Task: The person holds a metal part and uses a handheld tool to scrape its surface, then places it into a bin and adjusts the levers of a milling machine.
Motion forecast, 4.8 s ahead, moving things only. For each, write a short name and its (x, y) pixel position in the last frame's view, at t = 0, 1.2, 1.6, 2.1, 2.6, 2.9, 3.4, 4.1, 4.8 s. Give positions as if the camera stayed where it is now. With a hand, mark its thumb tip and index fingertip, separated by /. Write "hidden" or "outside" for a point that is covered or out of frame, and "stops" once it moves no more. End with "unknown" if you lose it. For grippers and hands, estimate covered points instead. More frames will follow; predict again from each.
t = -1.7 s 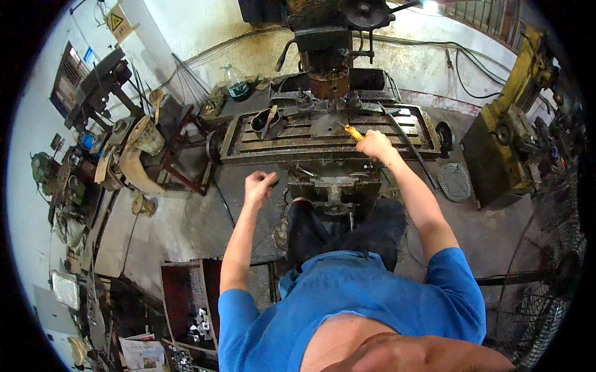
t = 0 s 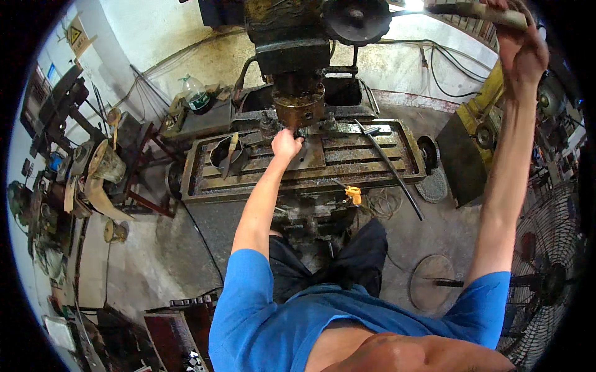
milling machine feed lever: (463, 10) (454, 68) (458, 66) (450, 79) (439, 88) (437, 89) (434, 97) (464, 97) (461, 61)
small metal part: (300, 135) (297, 135) (298, 135) (296, 135) (291, 163) (372, 215) (229, 307) (168, 333) hidden
left hand: (302, 139)/(292, 136) (299, 139)/(287, 139) (300, 139)/(288, 140) (301, 139)/(284, 139) (299, 165)/(300, 149) (386, 224)/(405, 200) (448, 328)/(474, 300) (170, 335)/(164, 330) (196, 351)/(190, 350)

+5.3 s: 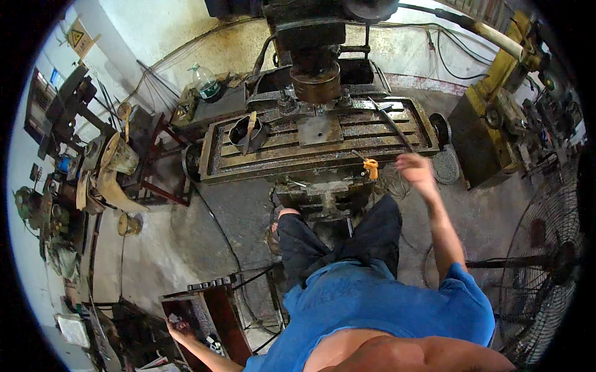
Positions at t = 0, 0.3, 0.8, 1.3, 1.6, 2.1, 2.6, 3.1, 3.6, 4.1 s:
yellow air blow gun: (371, 167) (379, 168) (344, 145) (339, 151) (288, 231) (282, 235) (293, 227) (340, 131) (371, 158) (369, 169)
small metal part: (177, 323) (151, 277) (159, 269) (176, 269) (225, 238) (231, 237) (245, 222) (304, 133) (312, 130) (318, 114)
left hand: (169, 321)/(173, 317) (145, 280)/(148, 271) (152, 270)/(155, 266) (169, 268)/(171, 263) (216, 238)/(220, 232) (223, 238)/(227, 232) (243, 214)/(242, 207) (308, 137)/(300, 127) (312, 132)/(310, 123) (317, 118)/(312, 114)
right hand: (405, 171)/(400, 159) (375, 179)/(374, 177) (358, 162)/(363, 158) (353, 166)/(356, 161) (314, 240)/(314, 228) (308, 246)/(306, 234) (319, 238)/(315, 226) (352, 147)/(357, 148) (374, 169)/(377, 167) (406, 170)/(399, 161)

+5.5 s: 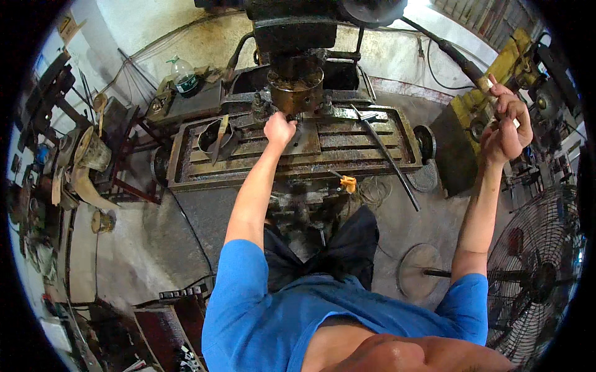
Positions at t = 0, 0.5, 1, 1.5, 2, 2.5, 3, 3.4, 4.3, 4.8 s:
milling machine feed lever: (465, 63) (462, 64) (465, 66) (458, 68) (457, 68) (465, 62) (464, 65) (459, 67) (462, 67) (455, 70)
right hand: (508, 116)/(506, 117) (502, 115)/(503, 111) (504, 116)/(505, 113) (495, 127)/(497, 124) (495, 125)/(499, 124) (504, 114)/(507, 113) (501, 122)/(505, 121) (498, 122)/(501, 123) (496, 128)/(502, 129) (486, 132)/(491, 132)

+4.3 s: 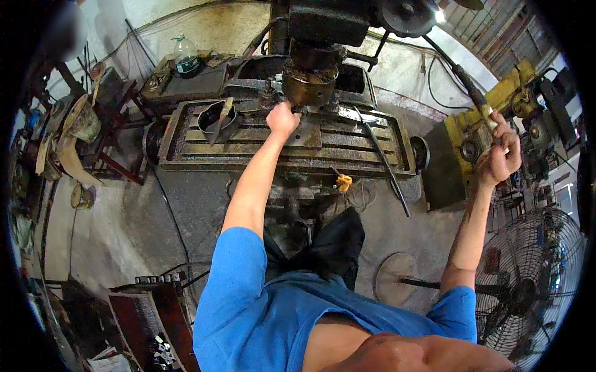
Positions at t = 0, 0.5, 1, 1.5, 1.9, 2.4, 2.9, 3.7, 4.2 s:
milling machine feed lever: (470, 87) (463, 89) (462, 82) (464, 89) (457, 94) (449, 99) (441, 101) (466, 90) (463, 51)
wooden-handled oil brush: (222, 119) (222, 119) (220, 116) (281, 109) (284, 113) (298, 124) (290, 121) (295, 117) (288, 110)
left hand: (298, 116)/(289, 110) (295, 114)/(288, 106) (218, 135)/(214, 123) (275, 108)/(274, 107) (277, 114)/(277, 111) (286, 127)/(287, 125) (278, 125)/(279, 123) (285, 122)/(285, 122) (275, 114)/(274, 112)
right hand: (496, 145)/(502, 147) (487, 148)/(491, 148) (493, 142)/(495, 142) (491, 146)/(492, 146) (478, 155)/(482, 154) (465, 160)/(470, 159) (458, 162)/(461, 162) (498, 146)/(498, 146) (502, 86)/(506, 100)

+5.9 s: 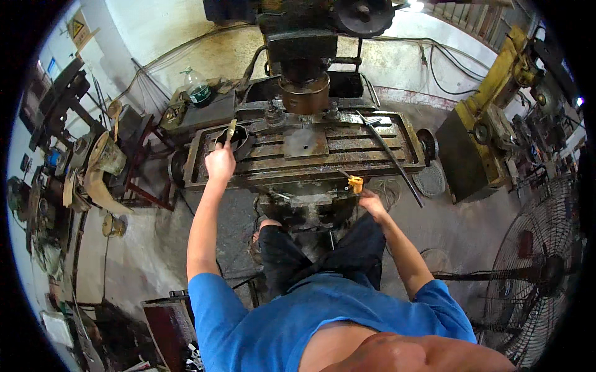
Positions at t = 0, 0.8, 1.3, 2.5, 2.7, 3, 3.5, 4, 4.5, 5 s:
yellow air blow gun: (356, 183) (346, 163) (334, 144) (279, 240) (241, 267) (251, 252) (333, 154) (349, 174) (357, 183) (357, 183)
small metal part: hidden hidden hidden (159, 312) (167, 271) (206, 234) (288, 137) (292, 137) (307, 130) (305, 123)
left hand: (228, 149)/(226, 145) (183, 203)/(181, 201) (139, 293)/(134, 291) (152, 313)/(153, 309) (157, 269)/(160, 266) (197, 227)/(200, 228) (295, 142)/(284, 142) (293, 143)/(291, 136) (307, 135)/(306, 127) (306, 129)/(296, 125)
right hand: (362, 202)/(361, 192) (357, 186)/(359, 172) (344, 157)/(350, 155) (308, 248)/(295, 230) (272, 267)/(264, 254) (283, 257)/(284, 247) (347, 171)/(352, 169) (356, 188)/(357, 182) (379, 200)/(375, 192) (460, 93)/(457, 69)

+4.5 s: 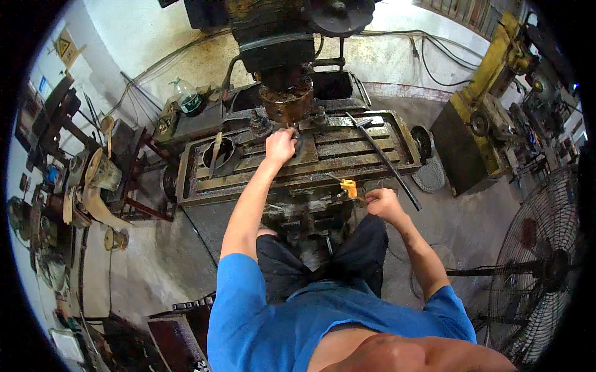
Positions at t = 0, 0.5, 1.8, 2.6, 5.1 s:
milling machine feed lever: outside outside (435, 57) (429, 72) (442, 40)
small metal part: (294, 136) (292, 129) (291, 131) (280, 134) hidden
left hand: (295, 141)/(293, 133) (294, 135)/(283, 132) (293, 134)/(281, 135) (282, 139)/(276, 131) (208, 371)/(200, 371)
right hand: (373, 204)/(369, 196) (453, 88)/(447, 61) (482, 92)/(485, 101) (468, 133)/(470, 128) (499, 78)/(489, 67)

